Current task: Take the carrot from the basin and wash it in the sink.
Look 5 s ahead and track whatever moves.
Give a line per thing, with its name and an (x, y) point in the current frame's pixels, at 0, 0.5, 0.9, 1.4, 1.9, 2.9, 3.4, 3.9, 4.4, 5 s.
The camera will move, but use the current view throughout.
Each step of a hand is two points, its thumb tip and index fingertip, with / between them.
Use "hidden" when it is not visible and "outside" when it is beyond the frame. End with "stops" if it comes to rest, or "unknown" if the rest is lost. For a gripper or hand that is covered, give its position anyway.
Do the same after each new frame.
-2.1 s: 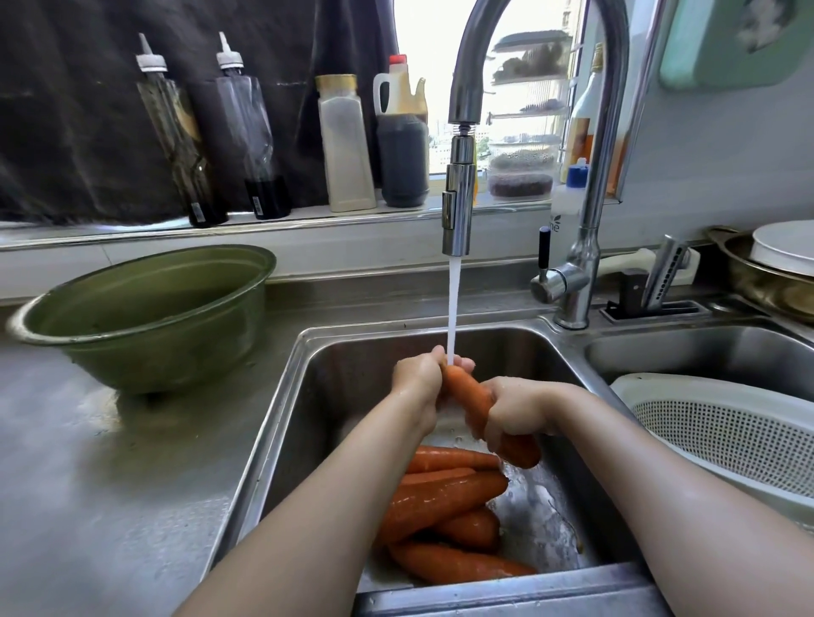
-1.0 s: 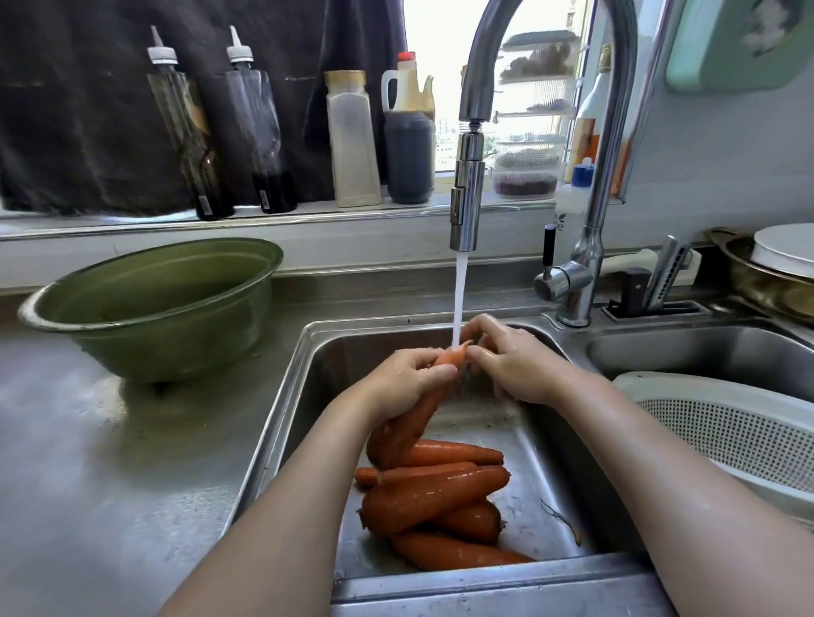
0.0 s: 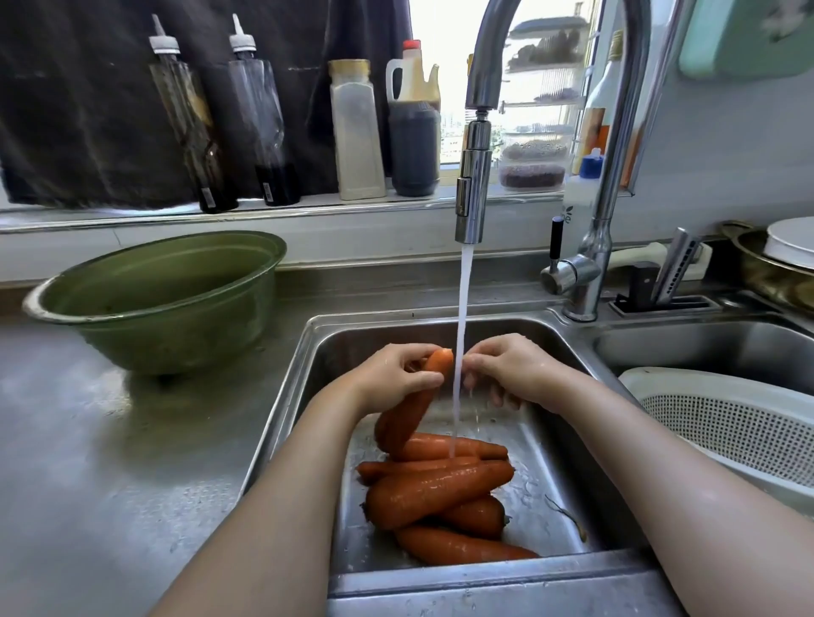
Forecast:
large orange carrot: (412, 401) (463, 394) (477, 398) (463, 372) (437, 361) (458, 379) (455, 385) (450, 386) (473, 388) (452, 378)
left hand: (445, 373)/(452, 349) (461, 335)/(460, 330) (454, 331)/(452, 320) (450, 359)/(443, 380) (394, 326)/(391, 346) (423, 325)/(429, 334) (432, 319)/(432, 326) (424, 318)/(424, 325) (441, 336)/(437, 333) (419, 323)/(418, 325)
right hand: (465, 361)/(462, 375) (446, 384)/(431, 366) (454, 340)/(440, 371) (466, 341)/(484, 330) (475, 344)/(476, 380) (454, 351)/(439, 368) (442, 355)/(432, 371) (441, 347)/(434, 377) (455, 336)/(447, 380) (447, 369)/(431, 365)

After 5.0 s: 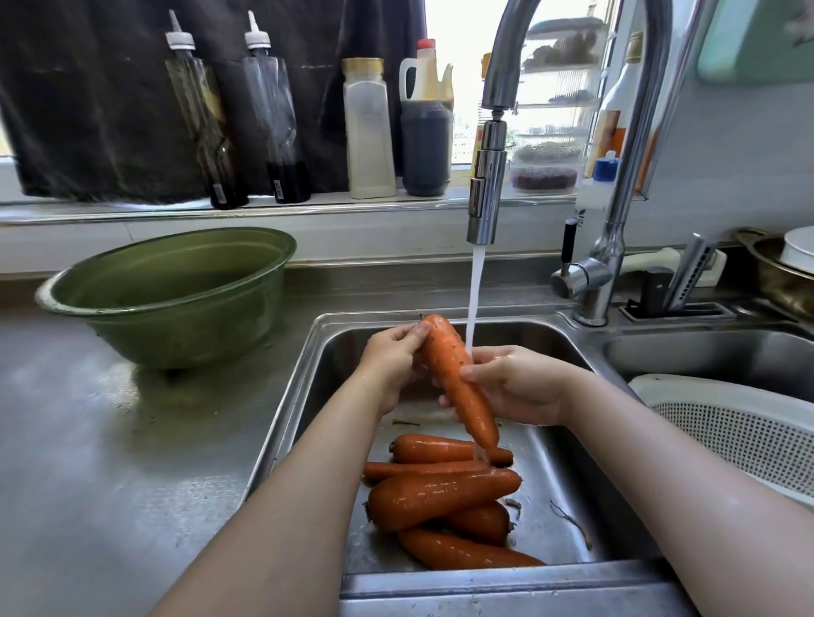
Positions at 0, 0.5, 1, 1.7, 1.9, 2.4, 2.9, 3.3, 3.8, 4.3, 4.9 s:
large orange carrot: (459, 380) (472, 387) (476, 396) (483, 409) (487, 403) (455, 376) (440, 381) (427, 390) (429, 382) (436, 373) (428, 371)
left hand: (428, 324)/(426, 326) (442, 328)/(437, 325) (444, 330)/(450, 337) (450, 330)/(463, 323) (448, 325)/(460, 324) (459, 348)/(460, 389) (453, 370)/(442, 380) (462, 381)/(446, 381) (453, 369)/(448, 370) (454, 376)/(447, 358) (438, 369)/(439, 356)
right hand: (455, 370)/(439, 366) (456, 363)/(444, 374) (461, 343)/(447, 374) (436, 352)/(442, 372) (457, 323)/(458, 367) (452, 354)/(477, 327) (485, 329)/(467, 344) (462, 332)/(450, 347) (469, 325)/(449, 341) (466, 336)/(452, 342) (468, 343)/(452, 341)

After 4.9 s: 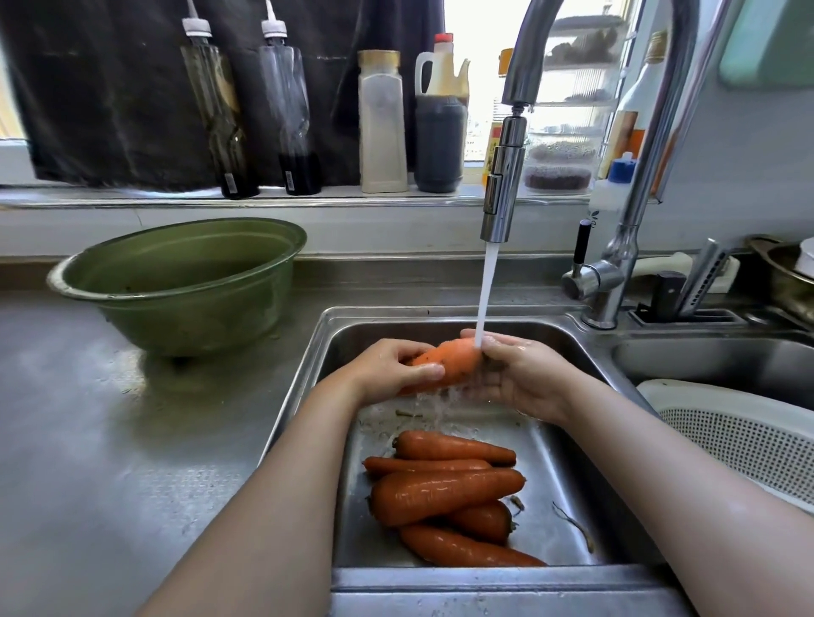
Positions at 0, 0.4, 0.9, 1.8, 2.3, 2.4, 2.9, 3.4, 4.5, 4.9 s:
left hand: (446, 366)/(446, 353) (445, 349)/(448, 361) (449, 344)/(447, 377) (470, 394)/(456, 362) (467, 389)/(462, 354) (461, 391)/(456, 352) (459, 399)/(455, 356) (460, 400)/(456, 357) (446, 399)/(447, 348) (449, 395)/(452, 347)
right hand: (477, 341)/(460, 338) (470, 333)/(464, 334) (459, 348)/(458, 342) (466, 328)/(468, 338) (461, 340)/(465, 337) (455, 365)/(462, 342) (462, 375)/(454, 352) (455, 371)/(455, 351) (466, 371)/(454, 345) (468, 334)/(456, 345)

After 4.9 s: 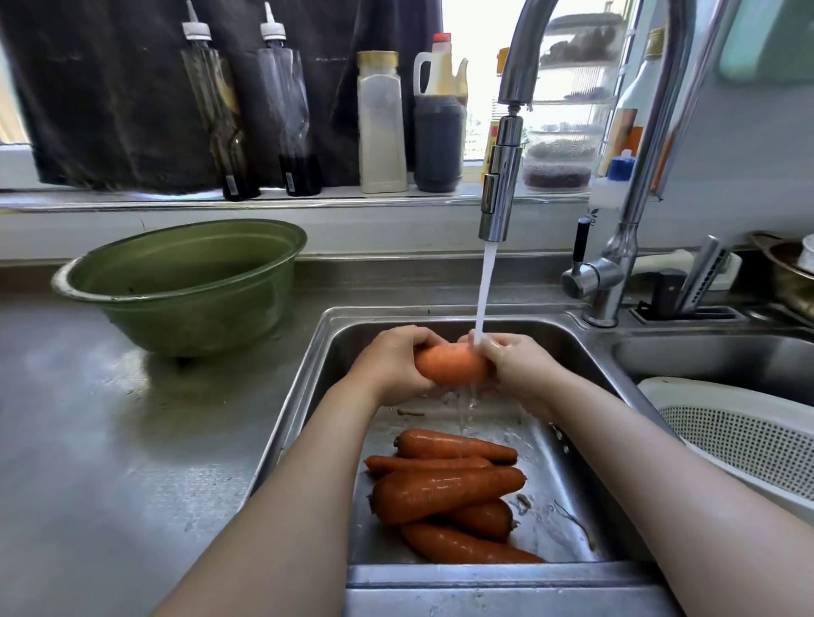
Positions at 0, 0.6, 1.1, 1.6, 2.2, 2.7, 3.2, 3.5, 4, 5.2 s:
large orange carrot: (440, 365) (435, 378) (436, 372) (440, 384) (434, 388) (442, 384) (443, 366) (430, 374) (443, 388) (446, 394)
left hand: (450, 394)/(452, 346) (444, 406)/(448, 358) (440, 403)/(445, 354) (461, 403)/(458, 385) (457, 385)/(444, 364) (461, 368)/(458, 369) (463, 346)/(449, 363) (427, 329)/(415, 379) (469, 349)/(458, 376) (478, 349)/(473, 397)
right hand: (468, 333)/(456, 344) (455, 357)/(449, 357) (461, 348)/(452, 344) (471, 332)/(457, 333) (465, 344)/(456, 331) (474, 327)/(468, 333) (463, 322)/(464, 330) (466, 348)/(447, 343) (481, 319)/(462, 329) (480, 314)/(466, 329)

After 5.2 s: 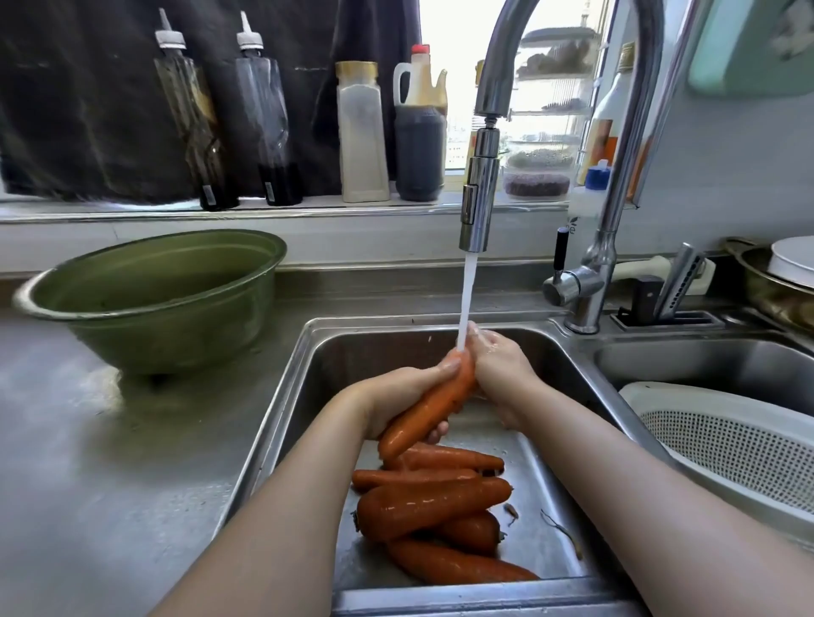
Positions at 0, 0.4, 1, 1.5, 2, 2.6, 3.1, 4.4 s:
large orange carrot: (430, 406) (421, 397) (426, 391) (424, 395) (426, 392) (445, 385) (454, 383) (455, 383)
left hand: (461, 359)/(458, 408) (432, 350)/(438, 394) (430, 347)/(431, 370) (446, 369)/(441, 370) (458, 350)/(455, 379) (453, 345)/(466, 365) (465, 351)/(478, 353) (460, 368)/(476, 359)
right hand: (463, 324)/(449, 339) (434, 346)/(442, 344) (451, 335)/(443, 351) (458, 336)/(446, 353) (454, 340)/(453, 329) (469, 334)/(467, 328) (478, 333)/(476, 326) (484, 326)/(478, 325)

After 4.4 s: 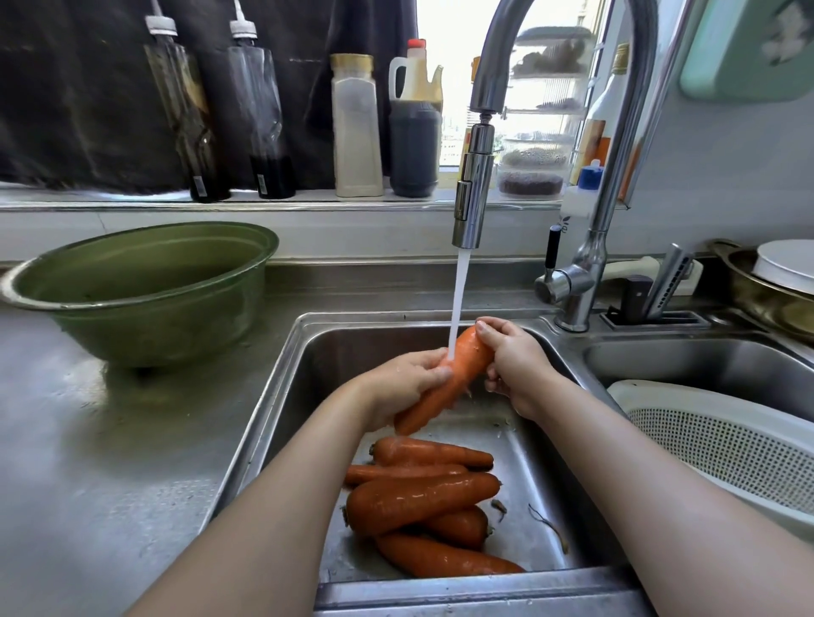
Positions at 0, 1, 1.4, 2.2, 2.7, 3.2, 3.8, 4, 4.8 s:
large orange carrot: (446, 379) (440, 377) (439, 367) (437, 370) (446, 368) (451, 370) (445, 371) (435, 359) (419, 352)
left hand: (451, 364)/(467, 355) (433, 352)/(417, 351) (412, 338)/(399, 332) (416, 316)/(400, 318) (425, 313)/(407, 316) (428, 318)/(413, 319) (419, 319)/(401, 315) (405, 317)/(384, 313) (386, 318)/(378, 322)
right hand: (475, 322)/(470, 321) (437, 354)/(449, 363) (432, 365)/(440, 376) (431, 339)/(424, 368) (439, 352)/(431, 365) (441, 338)/(434, 366) (436, 350)/(429, 369) (447, 393)/(429, 363) (436, 334)/(436, 347)

